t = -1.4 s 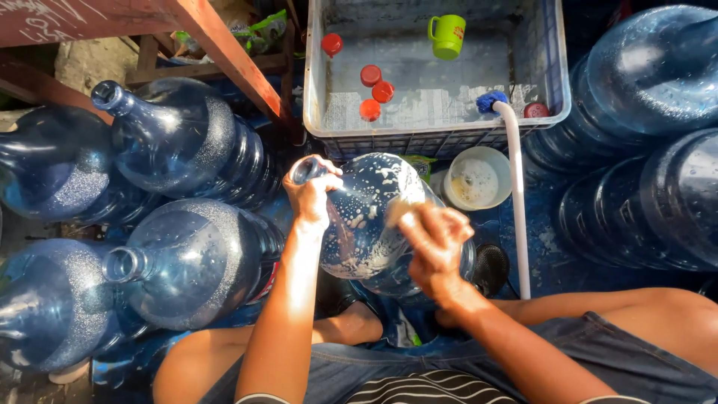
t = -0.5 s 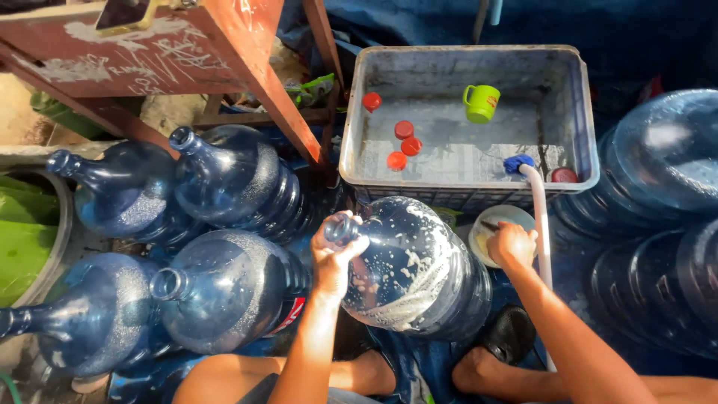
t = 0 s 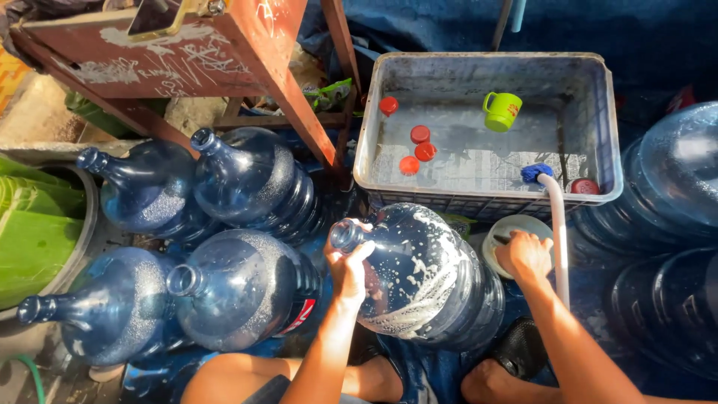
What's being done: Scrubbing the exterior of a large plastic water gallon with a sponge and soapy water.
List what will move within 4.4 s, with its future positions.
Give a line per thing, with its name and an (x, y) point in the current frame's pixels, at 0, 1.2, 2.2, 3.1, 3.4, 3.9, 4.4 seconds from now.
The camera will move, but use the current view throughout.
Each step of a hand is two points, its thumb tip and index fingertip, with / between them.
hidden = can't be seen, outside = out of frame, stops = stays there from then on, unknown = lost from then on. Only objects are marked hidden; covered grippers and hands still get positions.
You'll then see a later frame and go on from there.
soapy blue water gallon: (420, 273) (409, 286) (405, 273) (400, 280) (396, 282) (397, 273) (398, 296)
brown sponge: (503, 239) (430, 230) (416, 298) (444, 281) (404, 297) (514, 234) (504, 238)
left hand: (375, 245)/(359, 227) (391, 251)/(379, 237) (364, 236)/(359, 220) (369, 247)/(359, 230) (371, 252)/(361, 232) (303, 252)/(286, 227) (333, 262)/(313, 257)
right hand: (506, 246)/(511, 242) (451, 274)/(422, 234) (441, 344)/(415, 306) (465, 304)/(442, 280) (437, 324)/(399, 301) (529, 242)/(522, 228) (503, 245)/(510, 236)

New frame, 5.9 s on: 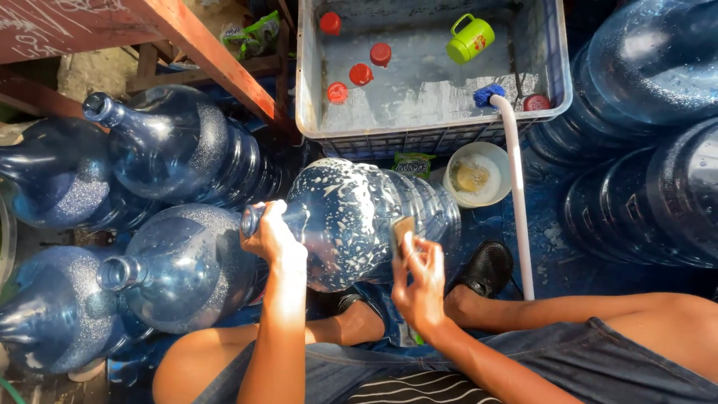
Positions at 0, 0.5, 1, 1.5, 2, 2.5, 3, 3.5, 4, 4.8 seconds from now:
brown sponge: (403, 233) (397, 222) (407, 217) (398, 243) (389, 240) (393, 210) (373, 245) (381, 246) (401, 213) (387, 239)
left hand: (279, 201)/(262, 203) (287, 196)/(269, 201) (287, 196)/(266, 199) (274, 194)/(261, 192) (280, 191)/(267, 189) (291, 190)/(274, 191) (287, 187)/(272, 189) (283, 190)/(271, 184) (298, 193)/(284, 189) (289, 189)/(267, 186)
right hand: (393, 259)/(399, 234) (382, 246)/(391, 220) (396, 239)/(406, 211) (383, 266)/(397, 238) (374, 263)/(387, 235) (385, 235)/(395, 205) (364, 273)/(368, 249) (378, 275)/(377, 250) (388, 238)/(396, 214) (371, 264)/(384, 238)

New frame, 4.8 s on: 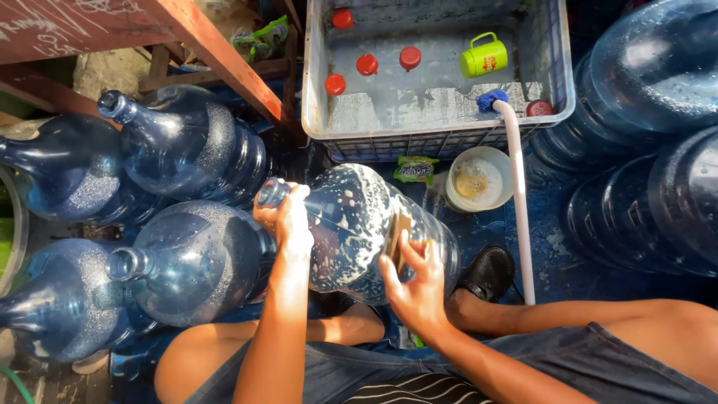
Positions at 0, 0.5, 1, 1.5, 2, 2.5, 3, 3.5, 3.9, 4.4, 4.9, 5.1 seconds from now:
soapy blue water gallon: (365, 231) (366, 231) (368, 227) (367, 222) (373, 222) (364, 205) (356, 217) (364, 209) (366, 211) (364, 209) (363, 212) (363, 216)
brown sponge: (397, 237) (411, 226) (393, 228) (382, 262) (477, 175) (467, 172) (446, 199) (405, 233) (395, 235) (398, 238) (411, 242) (420, 204)
left hand: (302, 185)/(281, 181) (313, 181)/(290, 174) (305, 175)/(289, 172) (310, 181)/(286, 174) (319, 209)/(295, 188) (288, 176)/(266, 187) (288, 179)/(268, 193) (287, 182)/(268, 186) (288, 184)/(268, 189) (288, 184)/(267, 187) (290, 183)/(267, 187) (299, 180)/(273, 179)
right hand: (380, 261)/(394, 235) (411, 250)/(411, 225) (407, 248)/(397, 229) (403, 273)/(379, 263) (476, 179)/(485, 178) (468, 186)/(477, 166) (441, 216)/(457, 188) (391, 253)/(401, 224) (381, 252)/(394, 221) (387, 254)/(399, 225) (400, 257)/(413, 230) (417, 220)/(424, 202)

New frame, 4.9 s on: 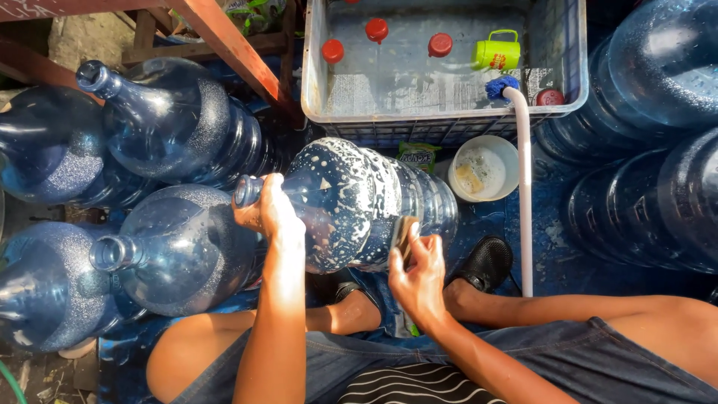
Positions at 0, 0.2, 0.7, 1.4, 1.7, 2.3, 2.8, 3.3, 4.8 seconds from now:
brown sponge: (405, 237) (415, 197) (412, 234) (415, 210) (420, 214) (483, 179) (470, 166) (402, 191) (461, 186)
left hand: (279, 174)/(254, 177) (288, 171)/(261, 169) (285, 166)/(260, 164) (287, 167)/(266, 161) (285, 164)/(259, 159) (278, 167)/(253, 161) (280, 167)/(256, 166) (273, 148)/(255, 151) (283, 160)/(263, 153)
right hand: (394, 252)/(408, 223) (411, 213)/(419, 194) (396, 249)/(413, 222) (415, 233)/(417, 205) (422, 234)/(421, 210) (480, 197)/(487, 175) (477, 173)/(479, 175) (416, 212)/(407, 187) (460, 207)/(464, 180)

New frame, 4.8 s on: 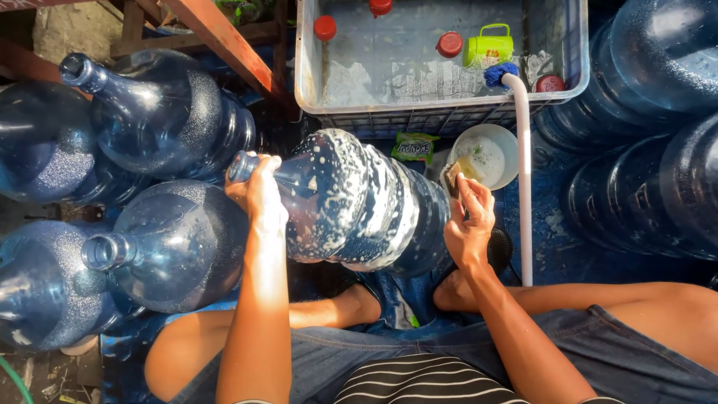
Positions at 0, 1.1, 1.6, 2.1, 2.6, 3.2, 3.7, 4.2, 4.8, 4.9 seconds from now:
brown sponge: (454, 180) (414, 194) (392, 231) (424, 200) (474, 159) (474, 154) (392, 206) (389, 174) (408, 202) (404, 187)
left hand: (275, 158)/(255, 152) (278, 146)/(250, 153) (272, 153)/(255, 151) (275, 164)/(254, 162) (279, 169)/(253, 165) (283, 178)/(260, 176) (282, 183)/(258, 182) (288, 187)/(264, 182) (295, 178)/(272, 170) (296, 176)/(273, 168)
right hand: (454, 200)/(458, 174) (417, 214)/(417, 193) (403, 242)/(388, 230) (431, 220)/(425, 201) (478, 184)/(477, 159) (477, 162)/(478, 163) (382, 224)/(392, 199) (382, 195)/(386, 175) (416, 223)/(408, 198) (411, 211)/(403, 184)

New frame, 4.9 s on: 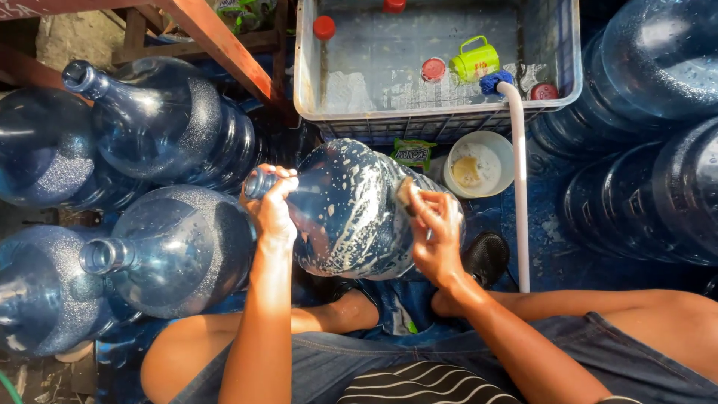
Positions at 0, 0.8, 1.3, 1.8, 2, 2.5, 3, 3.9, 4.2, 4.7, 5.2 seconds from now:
brown sponge: (406, 192) (379, 215) (366, 247) (388, 227) (365, 247) (383, 208) (339, 232) (360, 255) (345, 231) (371, 254) (402, 222)
left hand: (298, 180)/(275, 172) (298, 173)/(279, 167) (294, 173)/(278, 167) (297, 173)/(276, 168) (294, 174)/(277, 170) (292, 176)/(274, 172) (296, 179)/(279, 173) (311, 182)/(294, 176) (315, 185)/(296, 177) (317, 191)/(296, 181) (315, 179)/(300, 172)
right hand: (413, 216)/(406, 189) (399, 232)/(379, 215) (391, 258)/(361, 254) (408, 244)/(381, 228) (392, 257)/(362, 256) (403, 229)/(374, 210) (375, 253)/(334, 239) (395, 270)/(360, 258) (379, 247)/(339, 235) (404, 303)/(368, 257) (413, 249)/(396, 223)

